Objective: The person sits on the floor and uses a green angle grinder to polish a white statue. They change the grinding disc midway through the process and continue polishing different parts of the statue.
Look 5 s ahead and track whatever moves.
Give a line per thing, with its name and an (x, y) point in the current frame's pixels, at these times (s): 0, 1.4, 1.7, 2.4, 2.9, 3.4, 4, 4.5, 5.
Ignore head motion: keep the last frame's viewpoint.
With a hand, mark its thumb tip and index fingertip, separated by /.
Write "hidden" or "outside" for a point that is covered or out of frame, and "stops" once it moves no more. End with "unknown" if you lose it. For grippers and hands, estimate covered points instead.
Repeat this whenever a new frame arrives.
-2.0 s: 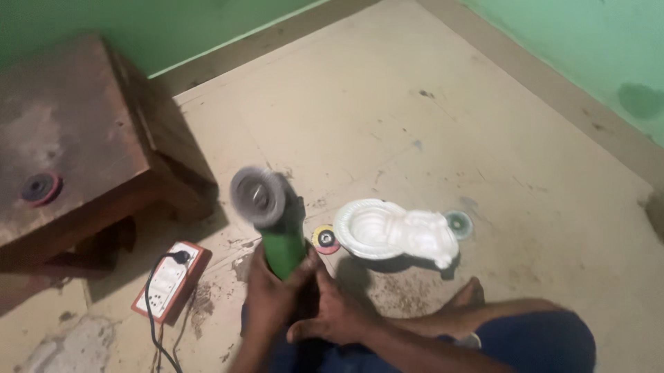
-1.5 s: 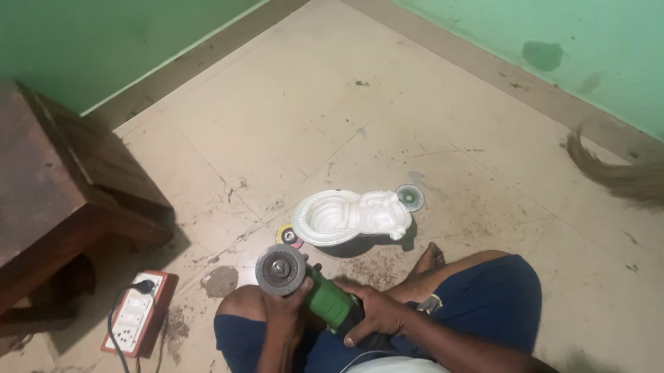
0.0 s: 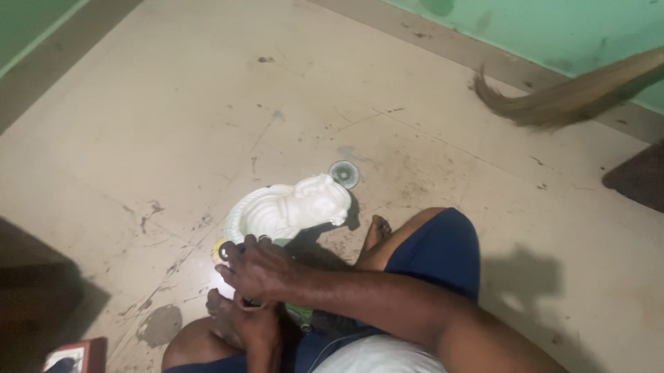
green angle grinder: (298, 313) (290, 303) (295, 308) (289, 308) (284, 324) (278, 327) (284, 327) stops
gray grinding disc: hidden (247, 271) (242, 277) (242, 284) (295, 265) hidden hidden hidden hidden
yellow and red grinding disc with gray face: (223, 250) (223, 250) (223, 250) (223, 250) (223, 250) (215, 248) (214, 238) (268, 275) (265, 278)
small metal lock nut: hidden (247, 271) (236, 279) hidden hidden hidden hidden hidden hidden
left hand: (276, 288)/(253, 275) (274, 292)/(258, 271) (274, 294)/(259, 273) (271, 299)/(255, 276) (268, 328)/(242, 292) (267, 325)/(240, 289) (274, 322)/(250, 288) (272, 317)/(247, 289) (270, 316)/(247, 288)
right hand: (224, 283)/(228, 256) (249, 259)/(227, 241) (240, 293)/(243, 271) (251, 273)/(253, 274) (298, 266)/(305, 259) (206, 270)/(204, 266) (190, 253)/(200, 250) (253, 277)/(254, 271) (249, 285)/(249, 273)

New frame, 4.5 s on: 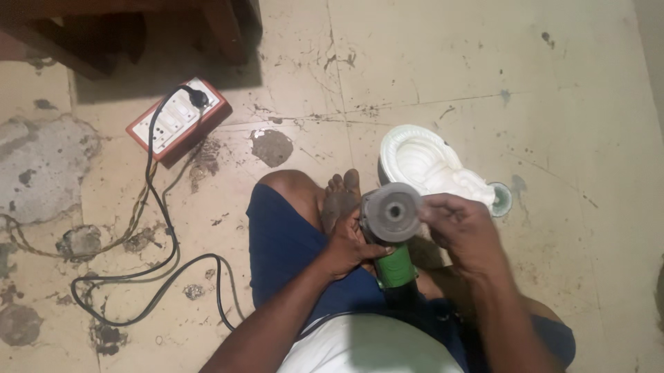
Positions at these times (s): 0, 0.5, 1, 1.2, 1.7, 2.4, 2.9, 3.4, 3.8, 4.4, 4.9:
right hand: (423, 213)/(420, 207) (408, 212)/(410, 203) (423, 215)/(423, 198) (403, 224)/(396, 201) (404, 224)/(397, 203) (412, 222)/(411, 203) (395, 219)/(409, 211) (399, 224)/(396, 201) (395, 224)/(409, 208) (405, 245)/(421, 239) (382, 229)/(376, 184)

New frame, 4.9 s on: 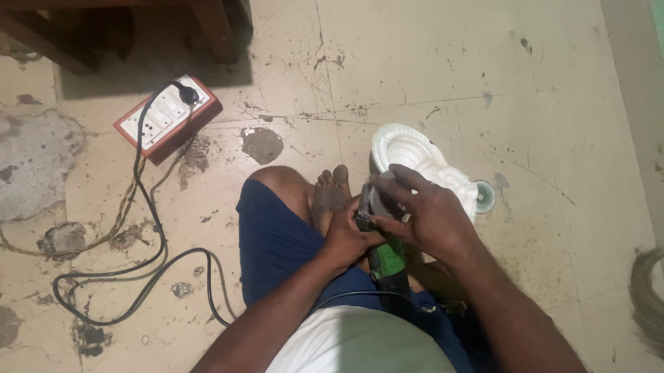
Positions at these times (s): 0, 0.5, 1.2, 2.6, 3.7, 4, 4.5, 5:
green angle grinder: (386, 258) (388, 248) (383, 264) (540, 287) (579, 303) (538, 310) (496, 249) (482, 240)
white statue: (425, 167) (425, 167) (425, 167) (425, 167) (425, 167) (424, 192) (415, 170) (418, 171)
yellow and red grinding disc with gray face: (384, 198) hidden hidden (613, 221) (606, 242) (534, 244) (477, 205) (462, 201)
left hand: (384, 236)/(384, 202) (383, 232)/(363, 197) (370, 247)/(372, 214) (481, 338)/(483, 298) (410, 228)/(437, 193) (400, 195)/(395, 194) (403, 200)/(399, 194) (408, 209)/(406, 199)
right hand: (377, 222)/(371, 177) (370, 226)/(348, 196) (362, 222)/(358, 196) (638, 331)/(559, 255) (588, 301)/(564, 273) (532, 298)/(522, 292) (480, 250)/(498, 236) (468, 244)/(485, 229)

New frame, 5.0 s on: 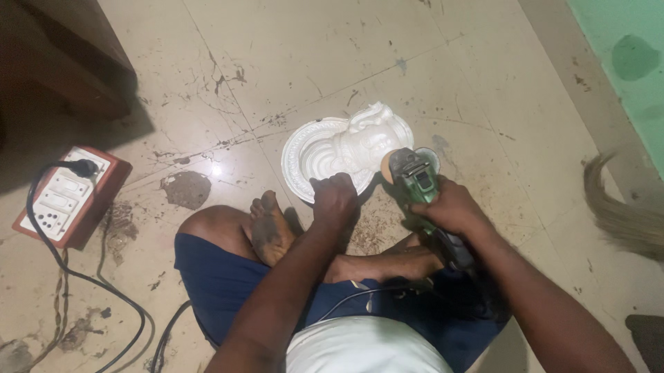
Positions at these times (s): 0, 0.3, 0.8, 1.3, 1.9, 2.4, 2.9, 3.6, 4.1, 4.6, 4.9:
green angle grinder: (426, 199) (423, 200) (425, 198) (435, 195) (434, 196) (471, 196) (457, 197) (459, 194) (457, 192) (461, 193) (480, 211)
yellow and red grinding disc with gray face: (395, 167) (391, 169) (392, 167) (404, 163) (402, 164) (430, 162) (419, 167) (425, 163) (424, 163) (424, 163) (443, 174)
right hand: (413, 209)/(427, 185) (411, 211)/(427, 187) (413, 208)/(427, 186) (420, 209)/(435, 181) (420, 208)/(435, 182) (452, 196)/(460, 188) (442, 209)/(455, 188) (445, 202)/(457, 186) (443, 205)/(463, 184) (446, 201)/(457, 185) (463, 212)/(465, 203)

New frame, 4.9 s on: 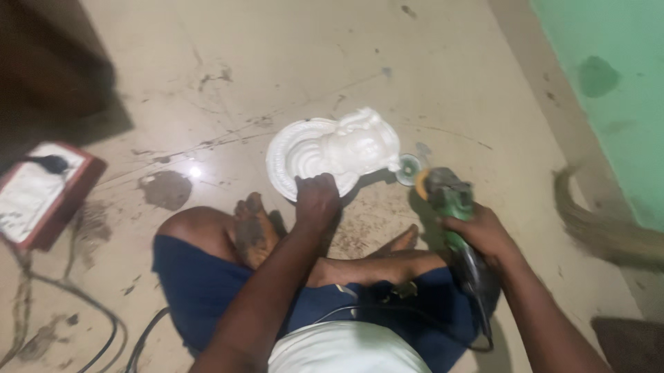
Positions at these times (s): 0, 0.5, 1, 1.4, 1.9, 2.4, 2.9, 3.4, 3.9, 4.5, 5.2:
green angle grinder: (459, 221) (463, 236) (449, 220) (404, 157) (396, 159) (393, 157) (390, 156) (388, 160) (416, 155) (407, 161) (426, 187)
white statue: (334, 151) (339, 156) (339, 165) (342, 169) stops
yellow and red grinding disc with gray face: (425, 184) (441, 190) (428, 174) (383, 121) (374, 123) (369, 121) (364, 122) (360, 125) (391, 119) (382, 125) (409, 151)
left hand: (337, 193)/(328, 187) (300, 151)/(250, 140) (300, 160)/(283, 140) stops
right hand: (443, 221)/(444, 213) (455, 241)/(452, 238) (435, 227)/(441, 214) (386, 162)/(403, 148) (379, 165)/(399, 147) (378, 162)/(393, 145) (375, 163)/(392, 145) (375, 166)/(388, 147) (401, 157)/(406, 147) (392, 164)/(403, 152) (415, 183)/(414, 181)

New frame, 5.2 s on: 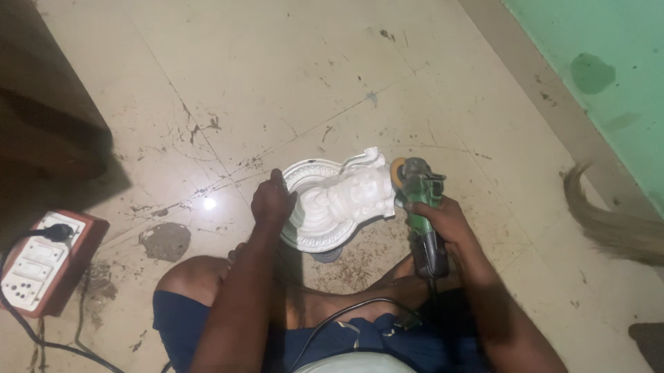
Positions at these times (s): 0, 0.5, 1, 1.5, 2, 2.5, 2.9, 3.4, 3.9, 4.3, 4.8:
green angle grinder: (423, 208) (409, 194) (407, 186) (423, 196) (411, 186) (410, 186) (409, 184) (407, 182) (404, 178) stops
yellow and red grinding disc with gray face: (399, 174) (383, 156) (383, 150) (400, 161) (388, 153) (387, 152) (385, 149) (383, 146) (383, 140) (385, 142) (379, 140)
right hand: (411, 207)/(411, 203) (392, 193)/(399, 181) (393, 185)/(395, 175) (411, 191)/(411, 188) (397, 182)/(399, 177) (396, 182)/(399, 176) (393, 179)/(396, 173) (392, 179)/(396, 171) (389, 178)/(397, 169) stops

